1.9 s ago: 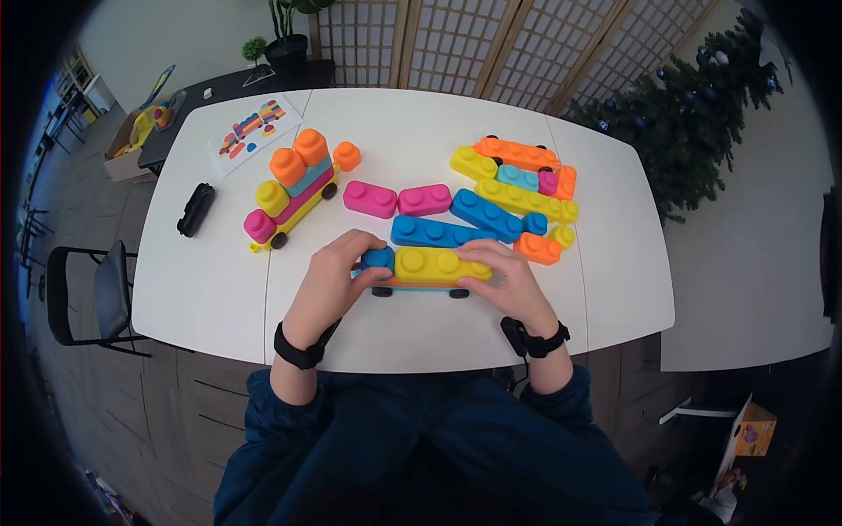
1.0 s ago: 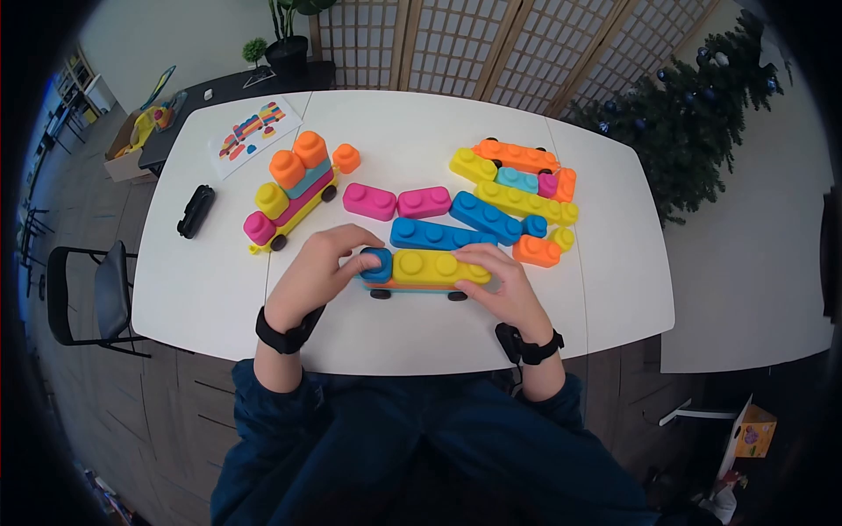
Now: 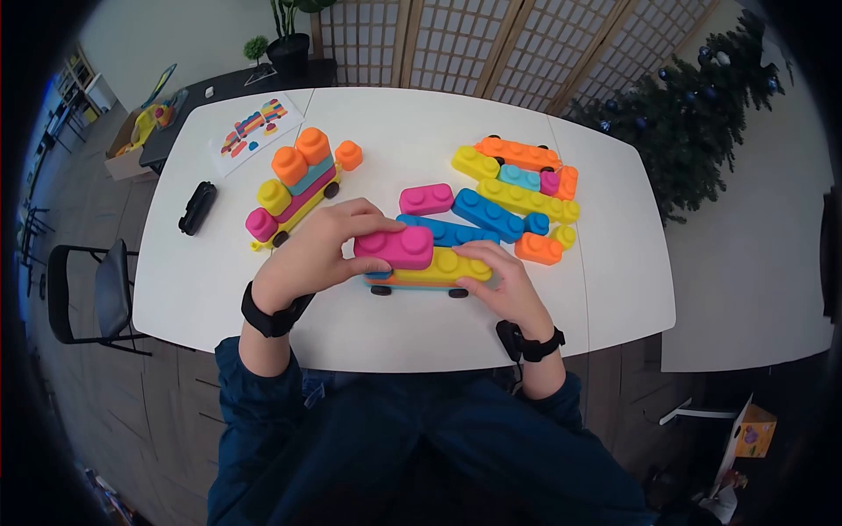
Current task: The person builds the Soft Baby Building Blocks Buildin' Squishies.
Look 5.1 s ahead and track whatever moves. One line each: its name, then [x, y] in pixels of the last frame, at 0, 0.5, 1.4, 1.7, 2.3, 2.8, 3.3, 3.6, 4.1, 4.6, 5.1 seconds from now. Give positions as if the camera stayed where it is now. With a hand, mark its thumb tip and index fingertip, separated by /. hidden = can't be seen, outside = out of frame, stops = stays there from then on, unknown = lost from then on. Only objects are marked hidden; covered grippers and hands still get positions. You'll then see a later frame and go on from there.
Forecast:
pink two-stud block: [426, 200] [426, 200] [424, 200] [425, 194] [472, 249] [464, 257] stops
long blue four-stud block: [445, 234] [445, 234] [445, 234] [445, 234] [445, 234] [445, 234] [445, 234] [446, 230] [465, 195] [428, 228] [431, 232]
left hand: [386, 268]/[402, 225] [388, 280]/[403, 240] [396, 267]/[381, 234] [396, 266]/[382, 234] [401, 265]/[383, 234] [405, 266]/[387, 233] [397, 263]/[381, 232] [399, 266]/[382, 228] [388, 269]/[375, 230] [366, 235]/[346, 178] [376, 236]/[371, 208]
right hand: [458, 280]/[456, 248] [459, 279]/[457, 248] [443, 201]/[440, 179] [442, 194]/[445, 178] [490, 251]/[495, 230] [466, 260]/[468, 237] [486, 242]/[485, 219] [488, 245]/[492, 229] [515, 210]/[518, 198] [490, 224]/[488, 202] [485, 238]/[489, 213]

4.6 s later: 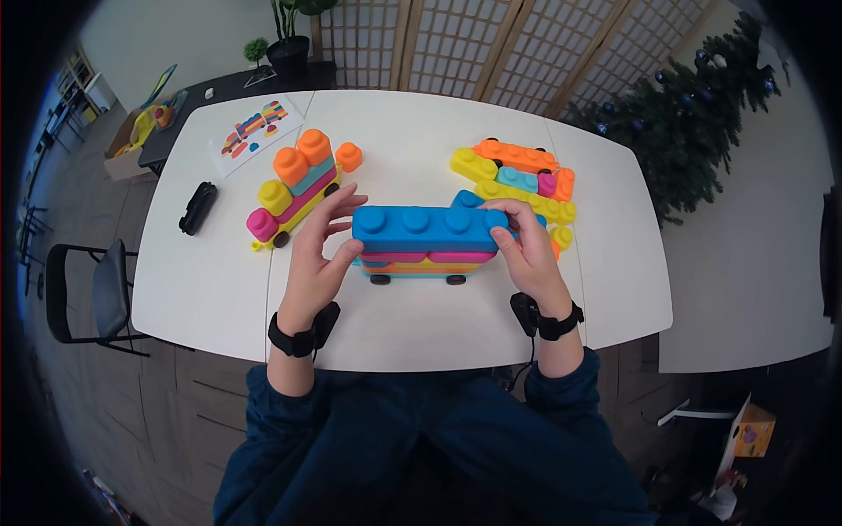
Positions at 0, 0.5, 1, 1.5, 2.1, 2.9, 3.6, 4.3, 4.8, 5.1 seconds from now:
teal wheeled wagon with stacked blocks: [421, 271] [422, 271] [430, 269] [430, 269] [429, 270] [426, 270] [418, 266] [413, 171] stops
pink two-stud block: [395, 256] [397, 258] [402, 257] [404, 256] [403, 256] [401, 259] [390, 256] [393, 147] stops
pink two-stud block: [460, 256] [460, 259] [468, 259] [468, 259] [467, 259] [464, 258] [455, 252] [448, 150] stops
long blue four-stud block: [429, 227] [431, 231] [442, 232] [445, 233] [441, 232] [438, 234] [427, 231] [423, 125] stops
orange single-stud block: [349, 156] [349, 156] [349, 156] [363, 156] [381, 156] [386, 221] [365, 223] [375, 107] stops
yellow wheeled wagon with stacked blocks: [296, 196] [296, 196] [296, 196] [296, 196] [296, 196] [296, 196] [296, 196] [296, 196] [296, 196] [317, 182]
left hand: [368, 235]/[347, 178] [377, 235]/[372, 208] [374, 184]/[377, 161] [360, 152]/[357, 155] [369, 157]/[385, 134] [365, 213]/[396, 192] [377, 273]/[362, 210] [374, 145]/[363, 116] [330, 132]/[317, 102] [314, 172]/[308, 132]
right hand: [489, 225]/[487, 203] [484, 238]/[488, 213] [492, 238]/[498, 214] [492, 240]/[497, 215] [492, 239]/[496, 214] [487, 240]/[491, 213] [478, 232]/[480, 203] [467, 122]/[470, 112] stops

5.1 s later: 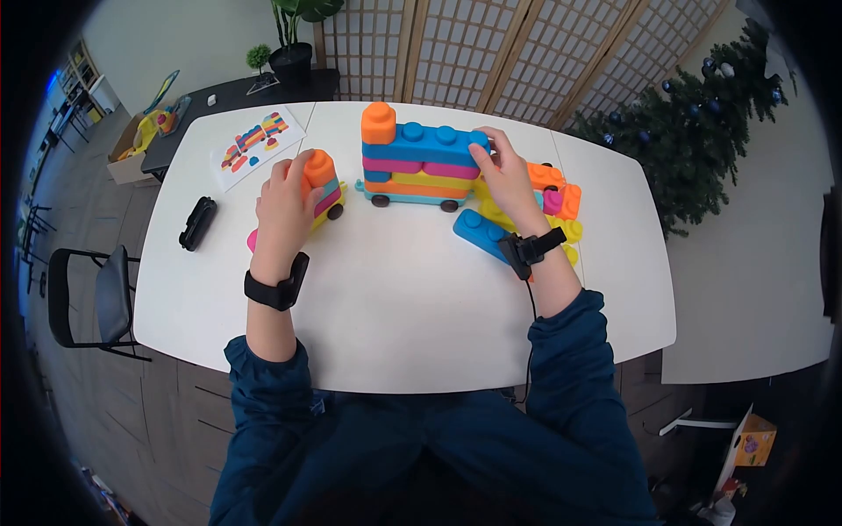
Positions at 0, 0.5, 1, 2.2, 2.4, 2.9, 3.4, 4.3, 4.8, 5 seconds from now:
orange wheeled wagon base: [543, 175] [543, 175] [515, 170] [500, 216] [427, 278] [412, 296] [422, 296] [425, 302] [421, 307] [420, 307]
blue three-stud block: [482, 233] [482, 233] [482, 233] [482, 233] [482, 233] [482, 233] [482, 233] [423, 281] [411, 295] [408, 295]
left hand: [314, 191]/[307, 150] [331, 184]/[318, 136] [363, 245]/[356, 226] [370, 264]/[359, 224] [384, 288]/[370, 235] [388, 315]/[390, 273] [389, 312]/[393, 270] [386, 285]/[380, 233] [390, 300]/[388, 262] [387, 299]/[385, 266]
right hand: [470, 143]/[474, 132] [478, 139]/[481, 125] [512, 180]/[519, 173] [511, 243]/[517, 200] [454, 294]/[446, 261] [431, 313]/[428, 282] [439, 296]/[442, 265] [460, 275]/[469, 257] [446, 289]/[453, 270] [442, 290]/[451, 273]

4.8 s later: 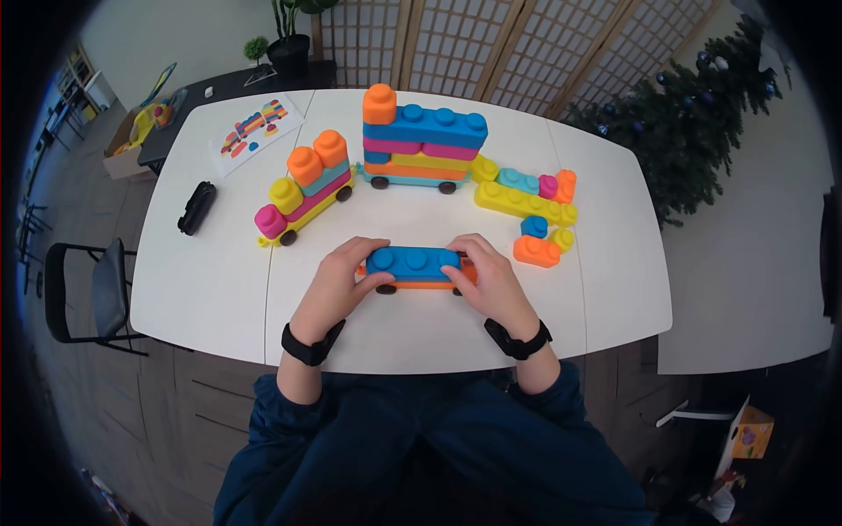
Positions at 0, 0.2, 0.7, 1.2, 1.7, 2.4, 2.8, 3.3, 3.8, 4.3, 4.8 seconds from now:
yellow single-stud block: [562, 239] [562, 239] [562, 239] [562, 238] [562, 237] [472, 263] stops
orange two-stud block: [537, 251] [537, 251] [537, 251] [537, 251] [537, 251] [537, 251] [537, 251] [537, 251] [537, 251] [537, 250] [513, 225]
left hand: [390, 278]/[387, 240] [387, 278]/[385, 244] [390, 274]/[388, 241] [387, 272]/[384, 245] [388, 271]/[385, 244] [384, 269]/[384, 241] [386, 269]/[386, 241] [387, 269]/[386, 241] [389, 269]/[387, 243] [391, 270]/[388, 243] [373, 258]/[372, 217]
right hand: [445, 267]/[452, 249] [441, 269]/[450, 251] [440, 270]/[450, 253] [530, 212]/[540, 199] [563, 234]/[573, 228] [474, 264]/[480, 248] [468, 267]/[472, 248] [468, 268]/[474, 250] [469, 267]/[472, 248] [547, 257]/[556, 236] [524, 234]/[534, 217]

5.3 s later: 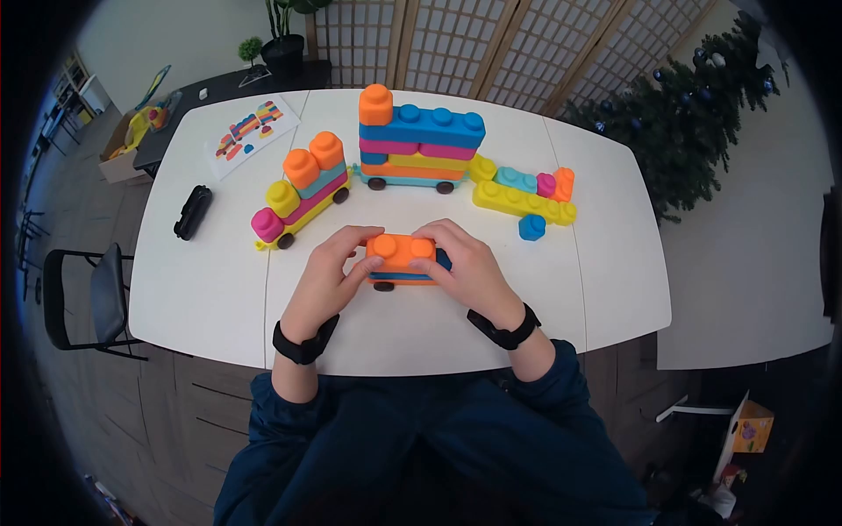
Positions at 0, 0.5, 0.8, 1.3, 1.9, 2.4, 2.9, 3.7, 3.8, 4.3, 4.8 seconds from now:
blue three-stud block: [410, 276] [407, 278] [408, 277] [432, 270] [432, 270] [431, 272] [420, 277] stops
orange two-stud block: [563, 184] [563, 184] [563, 184] [564, 182] [577, 173] [482, 245] [465, 258] stops
left hand: [378, 256]/[380, 227] [381, 263]/[378, 236] [394, 267]/[387, 236] [394, 266]/[387, 235] [393, 265]/[386, 233] [392, 265]/[387, 232] [395, 264]/[388, 233] [392, 262]/[386, 231] [393, 262]/[387, 232] [392, 263]/[387, 231] [399, 264]/[389, 234]
right hand: [411, 262]/[418, 237] [408, 266]/[415, 240] [409, 266]/[418, 240] [554, 185]/[567, 181] [574, 176]/[587, 184] [502, 248]/[501, 227] [474, 265]/[467, 238] [468, 266]/[466, 240] [468, 266]/[466, 238] [468, 267]/[466, 238] [493, 172]/[499, 161]

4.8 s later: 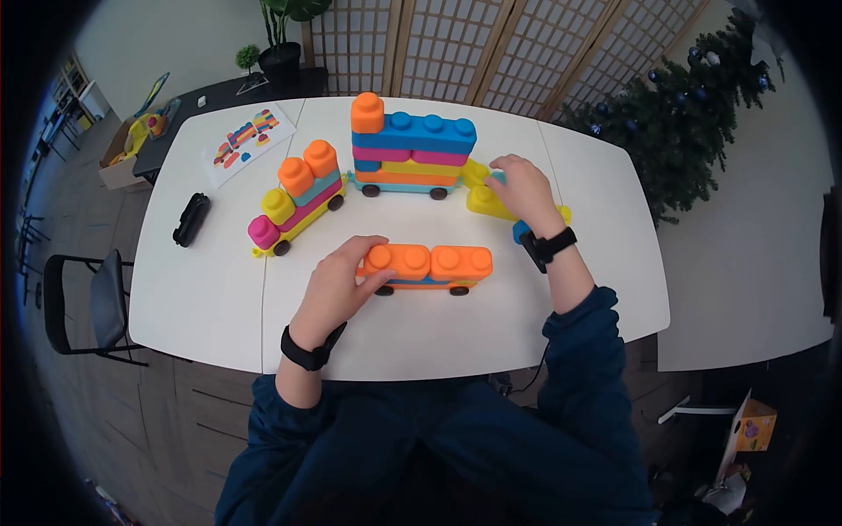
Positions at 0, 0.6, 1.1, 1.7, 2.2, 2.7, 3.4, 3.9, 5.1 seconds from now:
orange two-stud block: [397, 262] [398, 262] [397, 273] [395, 276] [400, 277] stops
orange two-stud block: [462, 263] [462, 263] [459, 260] [443, 262] [444, 261] [462, 262] [461, 262] [464, 271] [468, 269]
yellow two-stud block: [475, 172] [493, 129] [406, 245] [395, 254] stops
yellow single-stud block: [564, 214] [564, 214] [564, 214] [564, 214] [564, 214] [566, 209] [567, 205] [455, 250] [451, 256]
left hand: [392, 270]/[382, 240] [391, 269]/[383, 238] [382, 263]/[365, 200] [380, 264]/[381, 231] [394, 261]/[388, 231] stops
right hand: [486, 177]/[492, 166] [498, 141]/[509, 140] [429, 251]/[433, 224] [411, 262]/[419, 236] [413, 261]/[420, 235] [505, 212]/[512, 193] [568, 212]/[571, 198] [460, 257]/[460, 231] [527, 234]/[537, 208]

